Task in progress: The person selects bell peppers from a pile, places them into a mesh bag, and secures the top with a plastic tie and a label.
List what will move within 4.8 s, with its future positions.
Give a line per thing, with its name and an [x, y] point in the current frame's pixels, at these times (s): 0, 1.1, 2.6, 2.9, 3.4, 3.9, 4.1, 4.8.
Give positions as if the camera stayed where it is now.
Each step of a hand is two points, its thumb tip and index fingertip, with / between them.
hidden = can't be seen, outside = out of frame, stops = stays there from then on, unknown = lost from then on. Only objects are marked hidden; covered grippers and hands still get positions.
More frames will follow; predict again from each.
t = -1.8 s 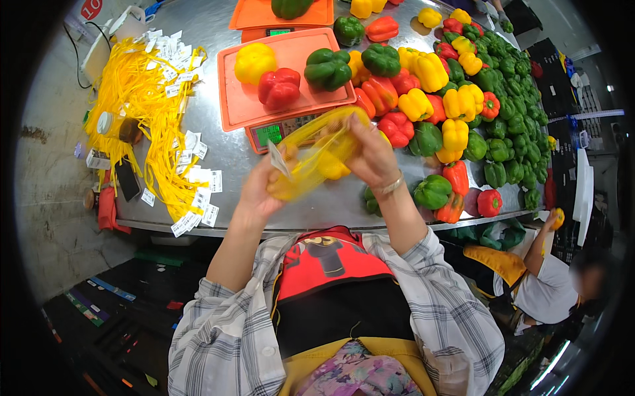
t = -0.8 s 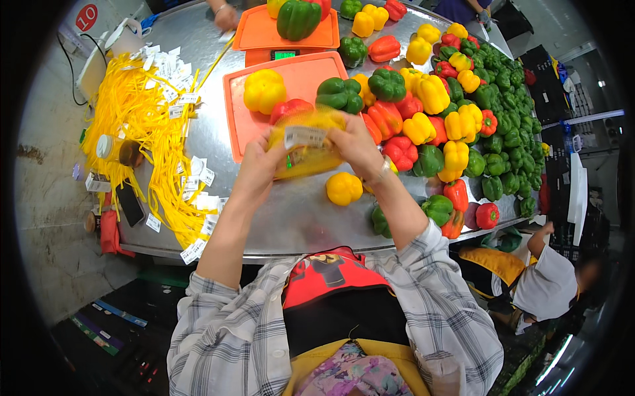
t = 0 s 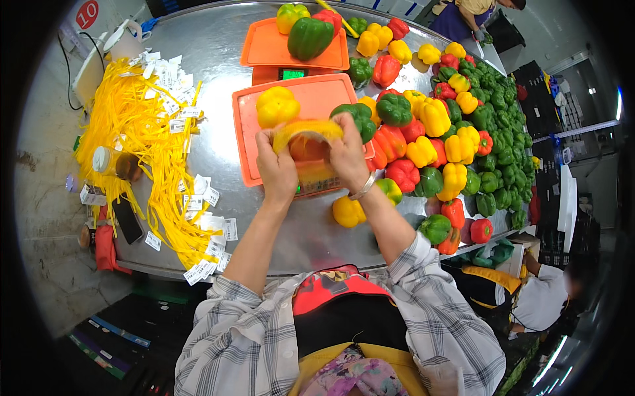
yellow mesh bag with label: [309, 147] [284, 108] [370, 102] [355, 106] [358, 116] [353, 116] [335, 128] [324, 237]
red bell pepper: [308, 148] [279, 101] [381, 89] [367, 94] [369, 102] [362, 106] [340, 129] [350, 323]
yellow bell pepper: [277, 107] [277, 107] [362, 119] [349, 122] [351, 133] [343, 137] [342, 148] [328, 256]
green bell pepper: [354, 121] [354, 121] [353, 140] [342, 139] [343, 146] [339, 149] [339, 153] [333, 203]
left hand: [281, 131]/[281, 132] [252, 109]/[253, 106] [339, 84]/[338, 89] [327, 93]/[329, 101] [311, 103]/[322, 112] [315, 108]/[315, 122] [308, 110]/[314, 119] [275, 169]/[250, 181]
right hand: [328, 131]/[329, 125] [306, 84]/[306, 93] [387, 94]/[392, 100] [374, 103]/[379, 105] [377, 104]/[379, 103] [366, 112]/[362, 107] [363, 106]/[359, 108] [368, 111]/[343, 104]

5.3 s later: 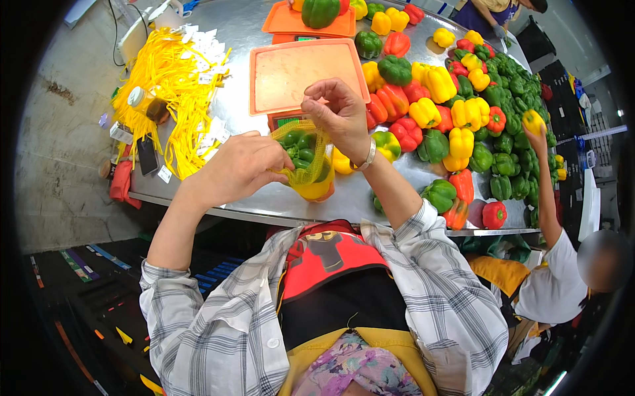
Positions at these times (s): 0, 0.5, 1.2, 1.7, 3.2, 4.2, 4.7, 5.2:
yellow mesh bag with label: [306, 158] [314, 156] [317, 156] [304, 141] [313, 139] [318, 113] [290, 149] [288, 147]
red bell pepper: [320, 194] hidden hidden hidden hidden [375, 98] [321, 153] hidden
yellow bell pepper: [316, 184] [315, 185] [314, 182] [307, 175] hidden [342, 106] [314, 151] hidden
green bell pepper: [302, 153] [314, 165] [315, 166] [313, 156] [311, 141] [293, 122] [289, 148] [289, 146]
left hand: [279, 176]/[270, 168] [316, 148]/[313, 126] [298, 147]/[276, 82] [316, 138]/[318, 145] [287, 152]/[303, 138] [252, 136]/[249, 132] [268, 156]/[267, 153] [284, 152]/[280, 148]
right hand: [304, 103]/[308, 92] [301, 101]/[306, 86] [310, 156]/[298, 140] [314, 94]/[306, 86] [331, 148]/[322, 136] [253, 144]/[241, 144] [279, 169]/[268, 176] [299, 155]/[295, 141]

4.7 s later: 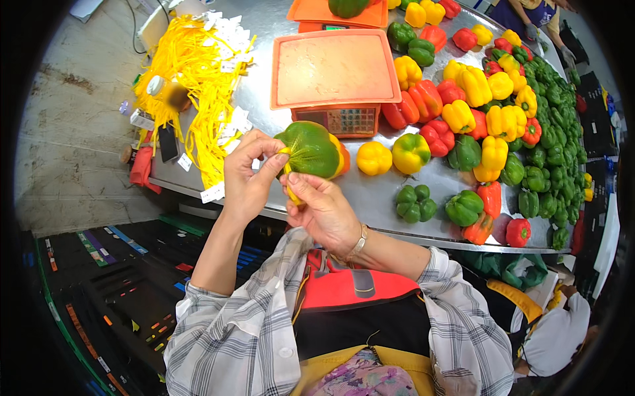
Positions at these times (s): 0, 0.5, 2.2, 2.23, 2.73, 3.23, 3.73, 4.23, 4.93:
yellow mesh bag with label: [309, 152] [308, 148] [305, 150] [305, 149] [295, 149] [293, 149] [293, 144] stops
green bell pepper: [308, 150] [308, 147] [297, 134] [297, 134] [302, 149] stops
left hand: [284, 158]/[283, 155] [304, 153]/[300, 148] [298, 147]/[293, 140] [298, 146]/[293, 139] [289, 141]/[284, 141] [288, 143]/[279, 144] [289, 137]/[284, 136] [286, 135]/[285, 132] [288, 132]/[286, 130]
right hand: [295, 174]/[283, 180] [318, 158]/[314, 144] [314, 150]/[311, 139] [314, 150]/[311, 140] [304, 142]/[294, 136] [303, 139]/[302, 134] [299, 138]/[301, 130] [302, 134]/[298, 129] [306, 131]/[297, 126]

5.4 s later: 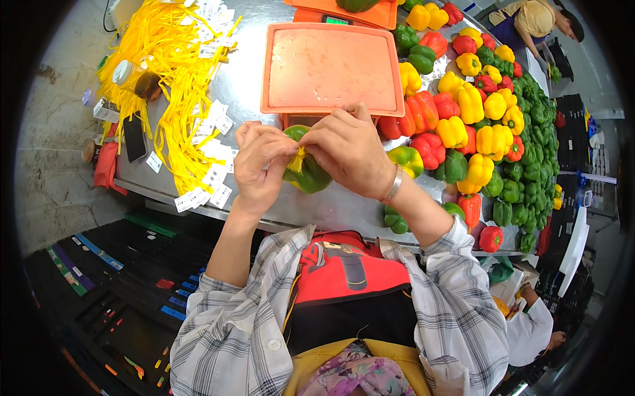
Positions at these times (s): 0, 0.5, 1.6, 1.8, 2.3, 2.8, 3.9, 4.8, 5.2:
yellow mesh bag with label: [303, 163] [310, 155] [301, 154] [254, 228] hidden outside hidden hidden hidden
red bell pepper: hidden hidden [335, 188] [334, 245] hidden [203, 395] hidden hidden hidden
yellow bell pepper: hidden hidden [321, 177] [272, 230] hidden outside hidden hidden hidden
green bell pepper: [308, 166] [309, 161] [298, 148] [187, 221] hidden outside hidden hidden hidden
yellow mesh bag with label: hidden hidden hidden hidden hidden hidden hidden [196, 127] [321, 204]
left hand: [296, 150]/[294, 149] [303, 149]/[296, 150] [330, 189]/[315, 155] [288, 268]/[237, 192] unknown
right hand: [314, 151]/[309, 141] [314, 123]/[314, 124] [332, 125]/[311, 122] [308, 123]/[257, 122] [195, 331]/[184, 329] outside [324, 278]/[316, 275] [289, 179]/[285, 175] [349, 216]/[349, 210]

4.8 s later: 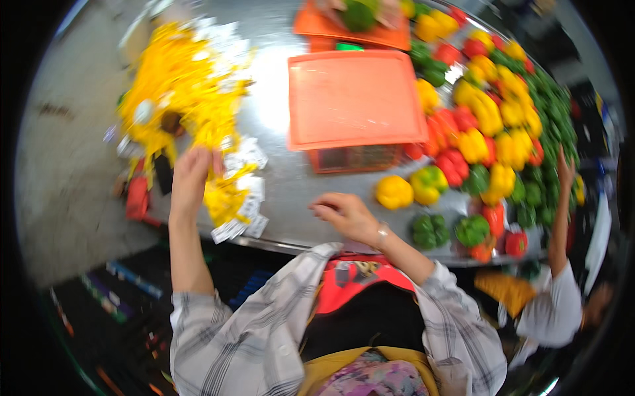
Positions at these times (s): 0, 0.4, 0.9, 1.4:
small yellow bell pepper: [394, 192] [394, 192] [396, 191] [363, 96]
yellow mesh bag with label: [224, 182] [350, 228] [315, 240] [315, 240]
left hand: [210, 152]/[218, 163] [298, 251]/[291, 251] [381, 201]/[396, 174] [354, 107]/[346, 72]
right hand: [318, 212]/[313, 208] [377, 238]/[377, 232] [417, 245]/[417, 239] [435, 174]/[444, 143]

